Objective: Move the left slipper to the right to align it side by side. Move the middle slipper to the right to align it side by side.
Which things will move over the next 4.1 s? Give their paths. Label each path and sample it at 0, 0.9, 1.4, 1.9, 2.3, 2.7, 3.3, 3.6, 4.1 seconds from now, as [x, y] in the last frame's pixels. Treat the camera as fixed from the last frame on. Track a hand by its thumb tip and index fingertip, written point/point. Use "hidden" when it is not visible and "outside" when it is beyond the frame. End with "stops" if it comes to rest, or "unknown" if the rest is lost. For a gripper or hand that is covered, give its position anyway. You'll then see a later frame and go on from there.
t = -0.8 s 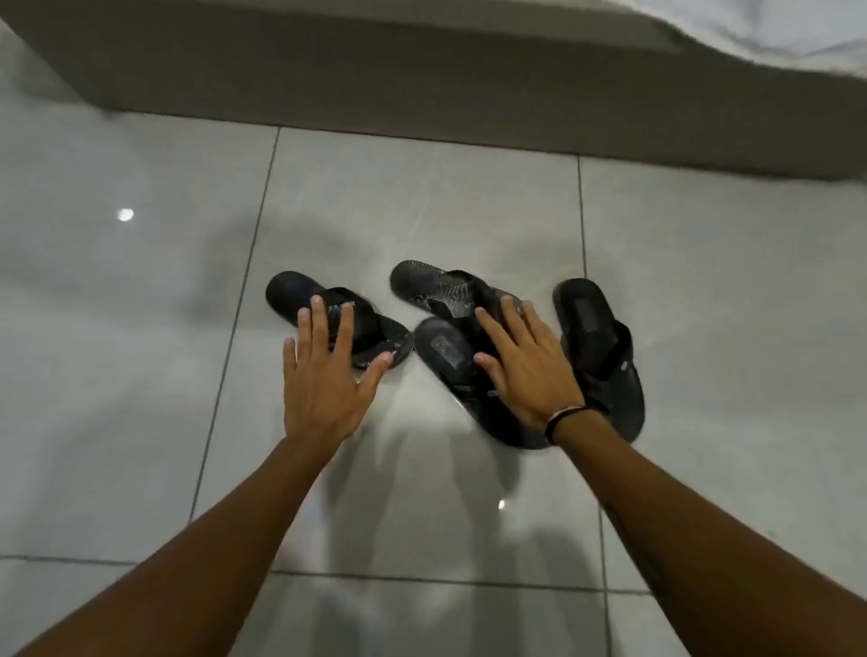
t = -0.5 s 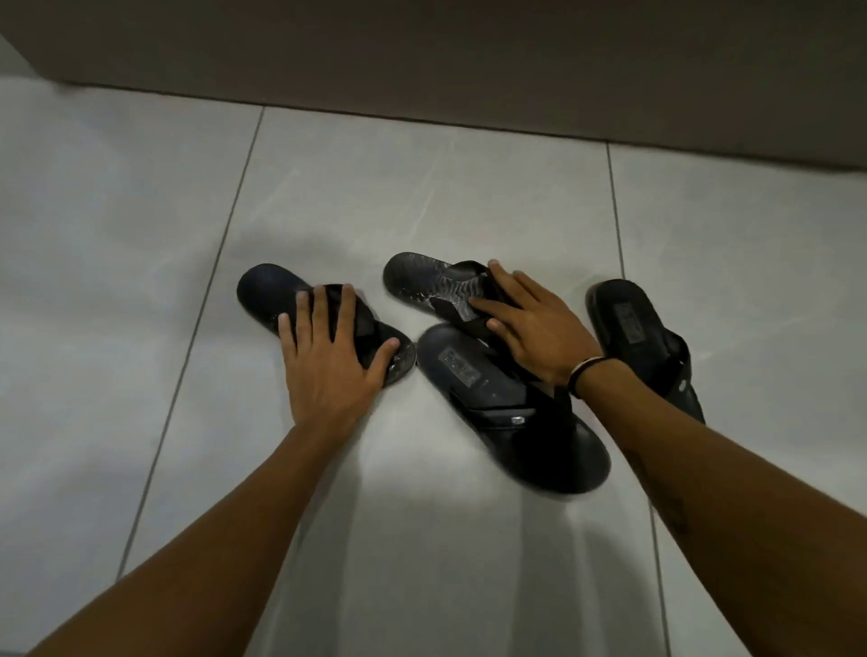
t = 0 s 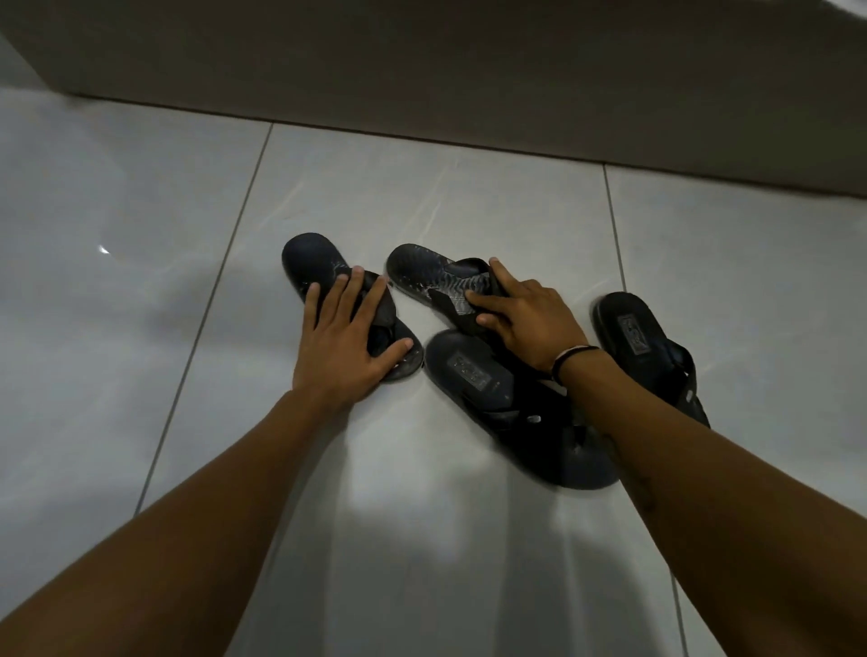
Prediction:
dark patterned flip-flop: [352, 306] [241, 346] [214, 364] [239, 347] [239, 354] [229, 363] stops
dark patterned flip-flop: [467, 297] [417, 250] [360, 277] [312, 339] [311, 352] [303, 362] [310, 358] stops
black flip-flop with gray label: [519, 410] [519, 410] [519, 410] [519, 410] [519, 410] [519, 410] [519, 410] [526, 400] [528, 392]
black flip-flop with gray label: [654, 367] [654, 367] [654, 367] [654, 367] [654, 367] [654, 367] [654, 367] [640, 382] [617, 381]
left hand: [406, 340]/[381, 278] [245, 413]/[263, 326] [198, 408]/[207, 318] [219, 416]/[235, 319] [215, 427]/[235, 327] [247, 409]/[255, 293] [592, 430]/[513, 348] [575, 443]/[523, 341] [532, 446]/[557, 337]
right hand: [481, 317]/[472, 296] [417, 267]/[425, 250] [339, 322]/[359, 280] [284, 417]/[316, 347] [281, 433]/[313, 353] [282, 399]/[317, 297] [616, 373]/[620, 338] [613, 373]/[614, 339] [582, 360]/[598, 334]

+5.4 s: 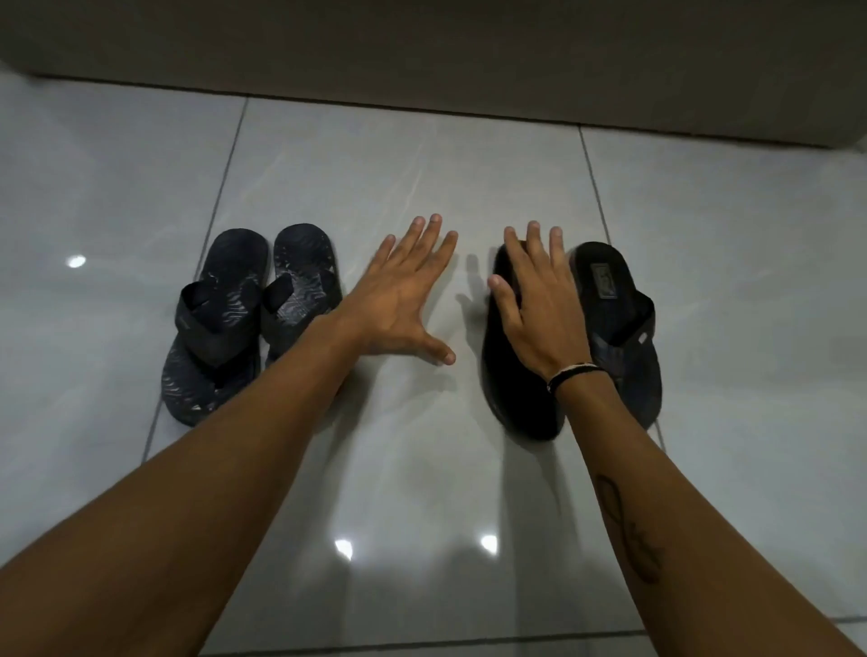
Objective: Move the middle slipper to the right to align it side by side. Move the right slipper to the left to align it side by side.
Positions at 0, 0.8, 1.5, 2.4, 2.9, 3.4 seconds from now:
dark patterned flip-flop: [218, 324] [213, 329] outside outside hidden hidden
dark patterned flip-flop: [303, 309] [295, 322] [105, 364] [124, 344] [124, 344] hidden
black flip-flop with gray label: [522, 341] [522, 341] [522, 341] [522, 341] [525, 337] [638, 361]
black flip-flop with gray label: [618, 332] [618, 332] [618, 332] [618, 332] [610, 335] [701, 356]
left hand: [461, 357]/[450, 229] [223, 400]/[229, 274] [2, 452]/[40, 304] [288, 345]/[265, 234] [540, 386]/[534, 279] [660, 421]/[653, 319]
right hand: [498, 276]/[517, 232] [275, 378]/[288, 289] [49, 437]/[101, 330] [353, 329]/[378, 262] [584, 354]/[599, 292] [716, 396]/[693, 324]

